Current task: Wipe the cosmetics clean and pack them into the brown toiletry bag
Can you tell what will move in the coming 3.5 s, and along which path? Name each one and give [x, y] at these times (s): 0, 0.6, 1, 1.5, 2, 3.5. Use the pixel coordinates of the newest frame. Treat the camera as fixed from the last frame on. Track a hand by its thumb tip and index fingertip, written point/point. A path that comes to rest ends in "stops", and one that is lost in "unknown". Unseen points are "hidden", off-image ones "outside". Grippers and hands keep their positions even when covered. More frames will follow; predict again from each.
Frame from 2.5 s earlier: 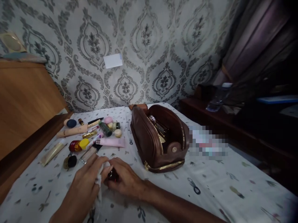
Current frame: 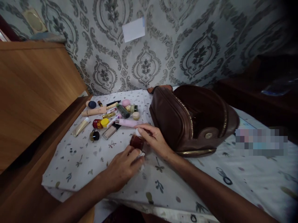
dark brown bottle with white cap: [137, 141] [137, 144] [129, 147] [131, 145] [135, 152] [138, 156]
white wet wipe: [140, 157] [126, 158] [120, 148] [119, 153] [124, 159] [129, 163]
left hand: [136, 162]/[144, 159] [119, 156]/[132, 157] [117, 143]/[122, 138] [114, 152]/[123, 148] [119, 156]/[129, 150] [122, 168]/[135, 158]
right hand: [137, 129]/[133, 129] [137, 131]/[133, 129] [131, 143]/[125, 142] [134, 138]/[133, 135] [141, 148]/[140, 143] [140, 154]/[141, 153]

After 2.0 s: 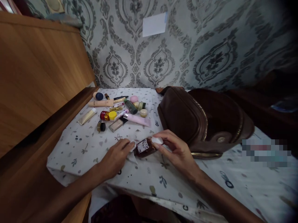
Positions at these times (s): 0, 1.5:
white wet wipe: [132, 152] [140, 156]
left hand: [127, 149]/[137, 144] [132, 159]/[147, 151]
right hand: [154, 143]/[152, 138] [152, 148]/[152, 148]

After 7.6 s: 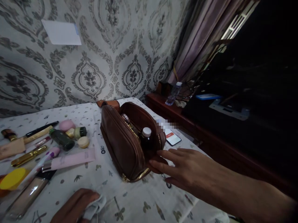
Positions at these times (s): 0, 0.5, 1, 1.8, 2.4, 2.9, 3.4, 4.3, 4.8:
white wet wipe: hidden [94, 211] outside outside outside hidden hidden hidden hidden
foundation bottle with black cap: [30, 193] [30, 193] [30, 193] [30, 193] [30, 193] [30, 193] [30, 193] [30, 193] [37, 181]
red and amber jar: [2, 186] [2, 186] [2, 186] [2, 186] [2, 186] outside outside outside outside

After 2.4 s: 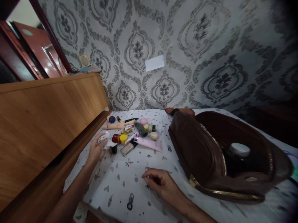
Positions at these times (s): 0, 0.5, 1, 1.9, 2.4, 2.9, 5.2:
white wet wipe: [108, 139] hidden hidden hidden hidden [125, 160] [142, 130]
foundation bottle with black cap: [129, 147] [129, 147] [129, 147] [129, 147] [130, 145] [130, 158] [147, 169]
left hand: [107, 138]/[107, 134] [119, 138]/[122, 135] [114, 135]/[117, 133] [126, 138]/[128, 135] [130, 145]/[129, 143] [127, 163]/[127, 156] [148, 124]/[146, 121]
right hand: [144, 179]/[141, 182] [143, 176]/[142, 179] [141, 176]/[143, 180] [143, 179]/[145, 184] [143, 179]/[144, 184] [151, 166]/[147, 162] [152, 170]/[148, 167]

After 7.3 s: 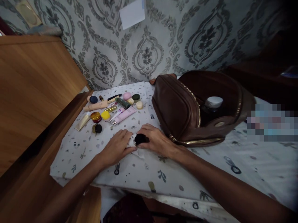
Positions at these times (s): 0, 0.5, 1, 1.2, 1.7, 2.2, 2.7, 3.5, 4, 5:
white wet wipe: [134, 144] [122, 148] [124, 148] [130, 147] [134, 141] [133, 134] [127, 147] [117, 134] [114, 137] [112, 146]
foundation bottle with black cap: [137, 139] [132, 139] [132, 138] [134, 138] [138, 131] [135, 131] [133, 134] [123, 130] [122, 130] [117, 134]
left hand: [137, 147]/[134, 140] [123, 148]/[125, 137] [123, 147]/[125, 135] [130, 146]/[131, 134] [135, 141]/[135, 134] [130, 132]/[130, 125] [120, 150]/[128, 143] [114, 131]/[117, 127] [110, 134]/[115, 129] [107, 146]/[115, 143]
right hand: [139, 144]/[136, 138] [137, 142]/[134, 135] [136, 142]/[133, 134] [136, 142]/[132, 134] [134, 137]/[134, 126] [136, 134]/[136, 129] [135, 131]/[138, 129] [122, 137]/[125, 132] [121, 138]/[120, 130] [117, 142]/[114, 134]

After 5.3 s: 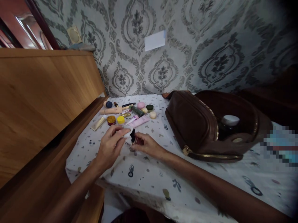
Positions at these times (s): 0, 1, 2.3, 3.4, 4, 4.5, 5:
white wet wipe: [128, 137] [127, 143] [129, 130] [125, 142] [124, 143] [114, 142] [126, 128]
foundation bottle with black cap: [133, 139] [131, 137] [132, 142] [132, 149] [132, 150] [127, 145] [137, 134]
left hand: [124, 137]/[130, 131] [122, 143]/[129, 138] [131, 130]/[128, 138] [123, 145]/[127, 139] [121, 147]/[126, 140] [119, 134]/[118, 139] [126, 120]/[129, 123]
right hand: [130, 147]/[132, 143] [132, 142]/[134, 139] [131, 148]/[133, 147] [133, 154]/[127, 141] [132, 162]/[130, 133] [131, 148]/[127, 141] [139, 135]/[138, 137]

